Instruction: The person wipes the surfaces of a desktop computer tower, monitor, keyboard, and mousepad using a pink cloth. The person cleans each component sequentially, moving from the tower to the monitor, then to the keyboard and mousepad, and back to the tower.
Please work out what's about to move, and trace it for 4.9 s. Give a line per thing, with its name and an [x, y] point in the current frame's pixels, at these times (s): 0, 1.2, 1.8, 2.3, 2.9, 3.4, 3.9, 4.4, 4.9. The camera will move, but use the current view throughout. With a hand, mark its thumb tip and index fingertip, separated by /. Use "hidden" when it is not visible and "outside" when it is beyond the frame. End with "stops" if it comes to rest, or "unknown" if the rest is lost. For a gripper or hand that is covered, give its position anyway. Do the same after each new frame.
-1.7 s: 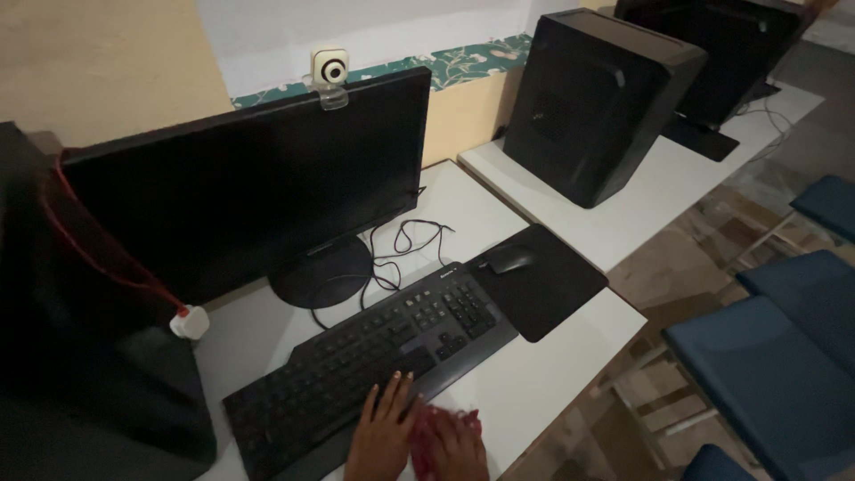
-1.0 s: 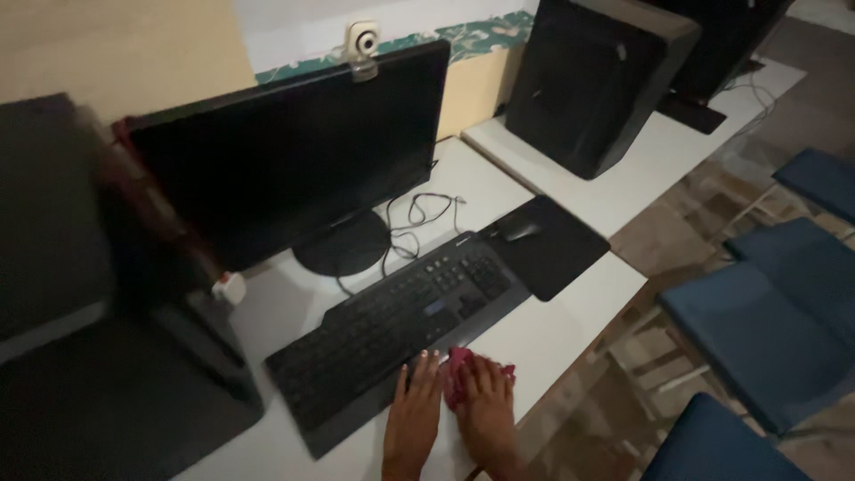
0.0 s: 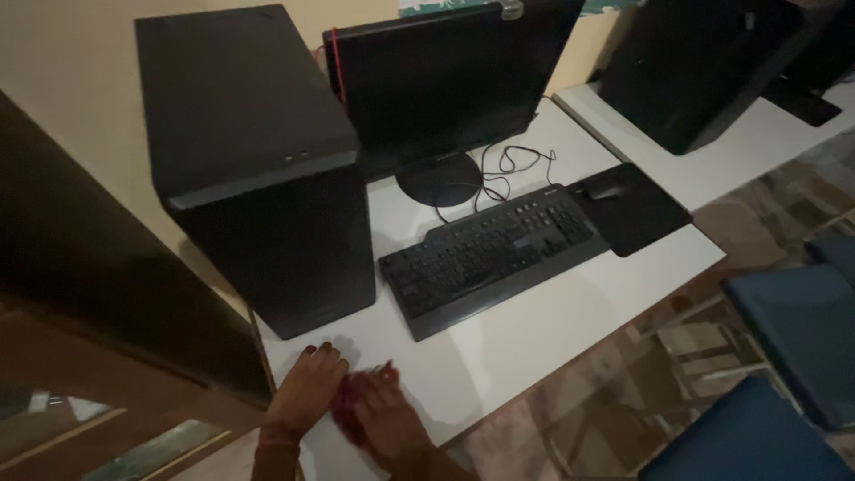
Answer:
pink cloth: [361, 401] [349, 358] [406, 385] [491, 365] [487, 375] [498, 300] [424, 103] [263, 92] [273, 78]
left hand: [331, 380]/[338, 365] [328, 369]/[332, 355] [379, 378]/[380, 348] [402, 377]/[396, 352] [400, 376]/[397, 350] [428, 335]/[428, 323] [330, 173]/[322, 125] [218, 157]/[207, 139] [183, 144]/[166, 115]
right hand: [362, 435]/[355, 395] [340, 395]/[345, 352] [417, 414]/[403, 382] [496, 389]/[499, 370] [494, 395]/[489, 372] [517, 287]/[513, 280] [434, 85]/[440, 56] [262, 147]/[228, 123] [263, 119]/[259, 80]

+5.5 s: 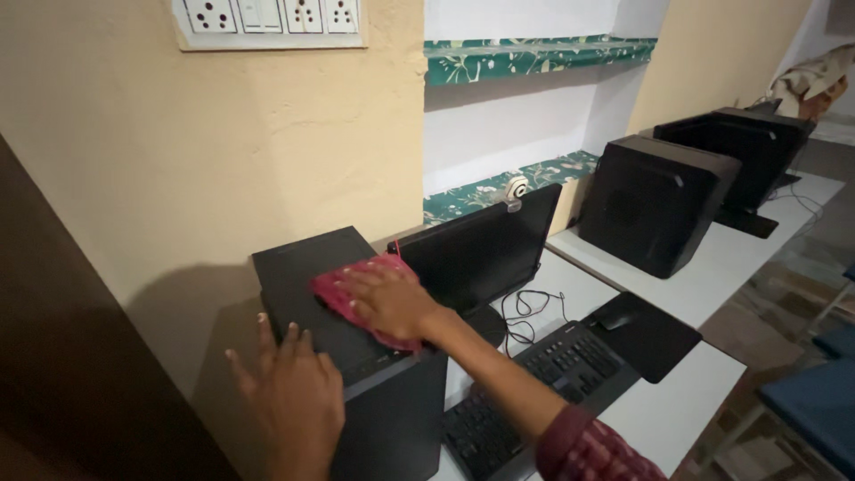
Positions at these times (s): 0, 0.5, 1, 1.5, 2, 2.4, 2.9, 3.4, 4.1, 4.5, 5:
pink cloth: [362, 290] [346, 302] [365, 283] [318, 276] [355, 269] [300, 266] [351, 249] [300, 267] [364, 268] [394, 313] [379, 356]
left hand: [321, 356]/[302, 334] [314, 356]/[292, 320] [307, 346]/[296, 324] [311, 330]/[286, 304] [317, 327]/[291, 307] [319, 327]/[285, 299] [319, 327]/[293, 305] [325, 324]/[274, 288] [330, 307]/[308, 284] [337, 317]/[327, 289] [345, 323]/[341, 307]
right hand: [352, 306]/[337, 282] [331, 350]/[317, 317] [355, 311]/[352, 281] [312, 309]/[291, 287] [337, 300]/[338, 271] [299, 297]/[275, 279] [340, 268]/[343, 246] [297, 295]/[273, 282] [364, 294]/[357, 267] [374, 362]/[363, 328] [376, 424]/[360, 395]

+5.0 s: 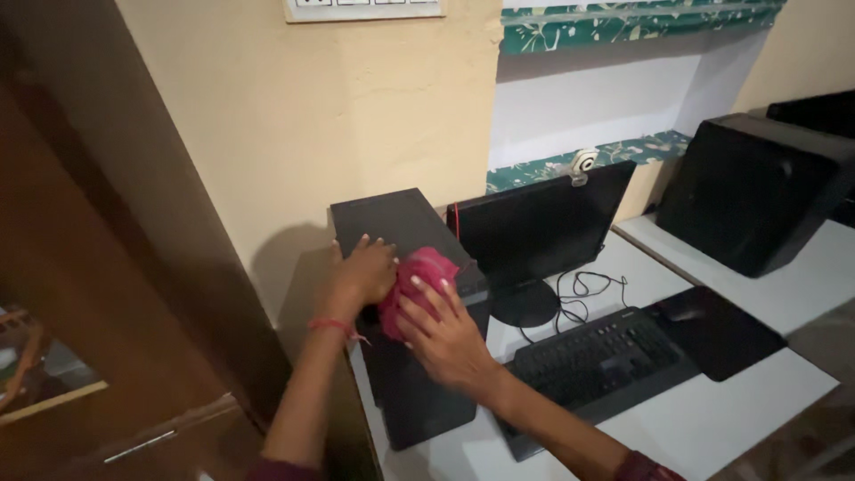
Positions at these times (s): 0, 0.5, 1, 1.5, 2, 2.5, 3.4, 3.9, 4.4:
pink cloth: [417, 289] [415, 351] [415, 388] [416, 423] [475, 392] [493, 333] [480, 408] [481, 349] [415, 283]
left hand: [394, 263]/[392, 250] [408, 290]/[401, 270] [432, 309]/[419, 269] [453, 395]/[473, 362] [442, 403]/[458, 367] [471, 367]/[469, 335] [458, 417]/[474, 382] [441, 389]/[445, 351] [431, 379]/[409, 339]
right hand: [409, 344]/[398, 317] [408, 405]/[385, 394] [390, 412]/[368, 396] [398, 458]/[379, 441] [489, 421]/[464, 413] [474, 361]/[498, 327] [471, 418]/[489, 389] [482, 356]/[507, 329] [416, 317]/[390, 290]

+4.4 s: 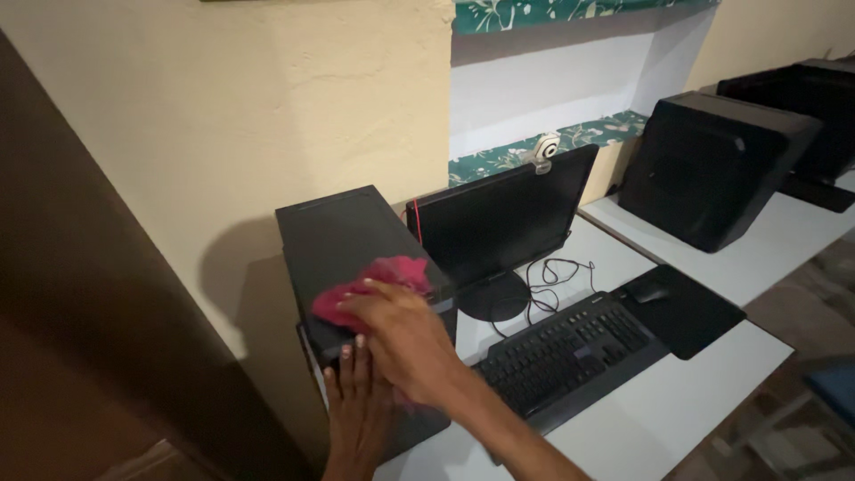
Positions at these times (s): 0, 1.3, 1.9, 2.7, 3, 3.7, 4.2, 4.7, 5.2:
pink cloth: [375, 294] [387, 239] [375, 274] [326, 213] [351, 209] [446, 287] [447, 392] [448, 349] [400, 312]
left hand: [402, 389]/[375, 349] [396, 372]/[377, 341] [367, 360]/[348, 330] [324, 278]/[303, 252] [317, 282]/[309, 268] [372, 283]/[361, 261] [449, 347]/[451, 298] [423, 370]/[432, 331] [366, 376]/[340, 341]
right hand: [380, 332]/[348, 304] [383, 256]/[365, 233] [394, 290]/[341, 290] [310, 235]/[300, 216] [339, 227]/[334, 205] [455, 278]/[442, 263] [459, 362]/[444, 342] [465, 332]/[456, 317] [393, 356]/[383, 334]

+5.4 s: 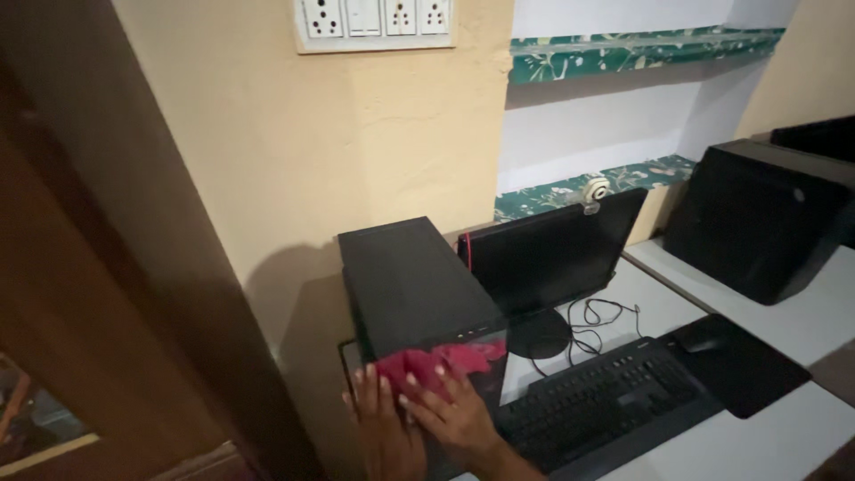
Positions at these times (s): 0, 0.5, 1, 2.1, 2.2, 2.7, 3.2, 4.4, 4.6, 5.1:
pink cloth: [427, 369] [460, 413] [464, 435] [479, 307] [475, 295] [420, 265] [394, 232] [424, 287] [421, 312] [493, 336]
left hand: [407, 410]/[382, 379] [420, 466]/[416, 438] outside/[455, 468] [457, 308]/[441, 279] [440, 317]/[422, 287] [395, 326]/[368, 302] [395, 316]/[377, 294] [377, 305]/[366, 285] [379, 296]/[375, 283] [416, 330]/[413, 314]
right hand: [420, 415]/[404, 396] [469, 461]/[439, 444] [481, 480]/[459, 465] [496, 328]/[478, 311] [493, 319]/[473, 303] [432, 305]/[391, 287] [380, 258]/[365, 240] [400, 335]/[381, 315] [404, 375]/[396, 363] [496, 358]/[483, 325]

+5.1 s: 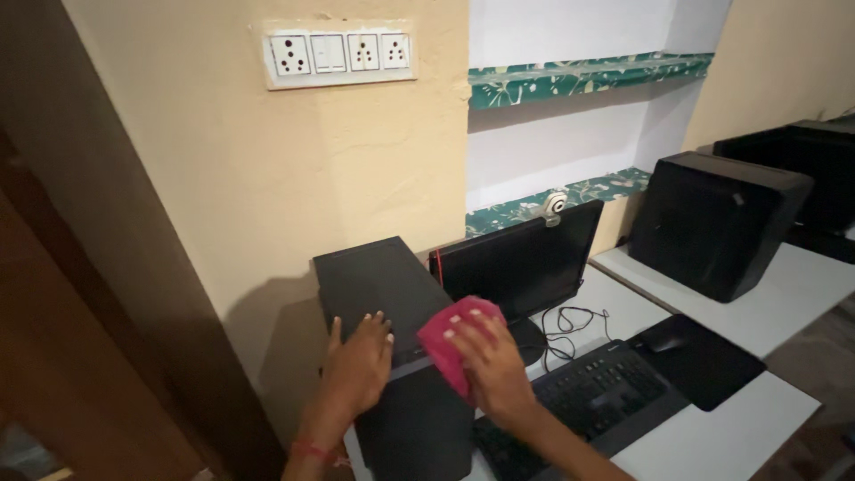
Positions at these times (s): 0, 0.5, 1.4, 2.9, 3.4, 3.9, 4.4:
pink cloth: [458, 338] [453, 371] [463, 456] outside outside outside outside
left hand: [387, 338]/[385, 323] [402, 360]/[395, 332] outside/[429, 460] outside outside outside outside
right hand: [462, 359]/[449, 329] [429, 412]/[414, 391] outside outside outside outside outside

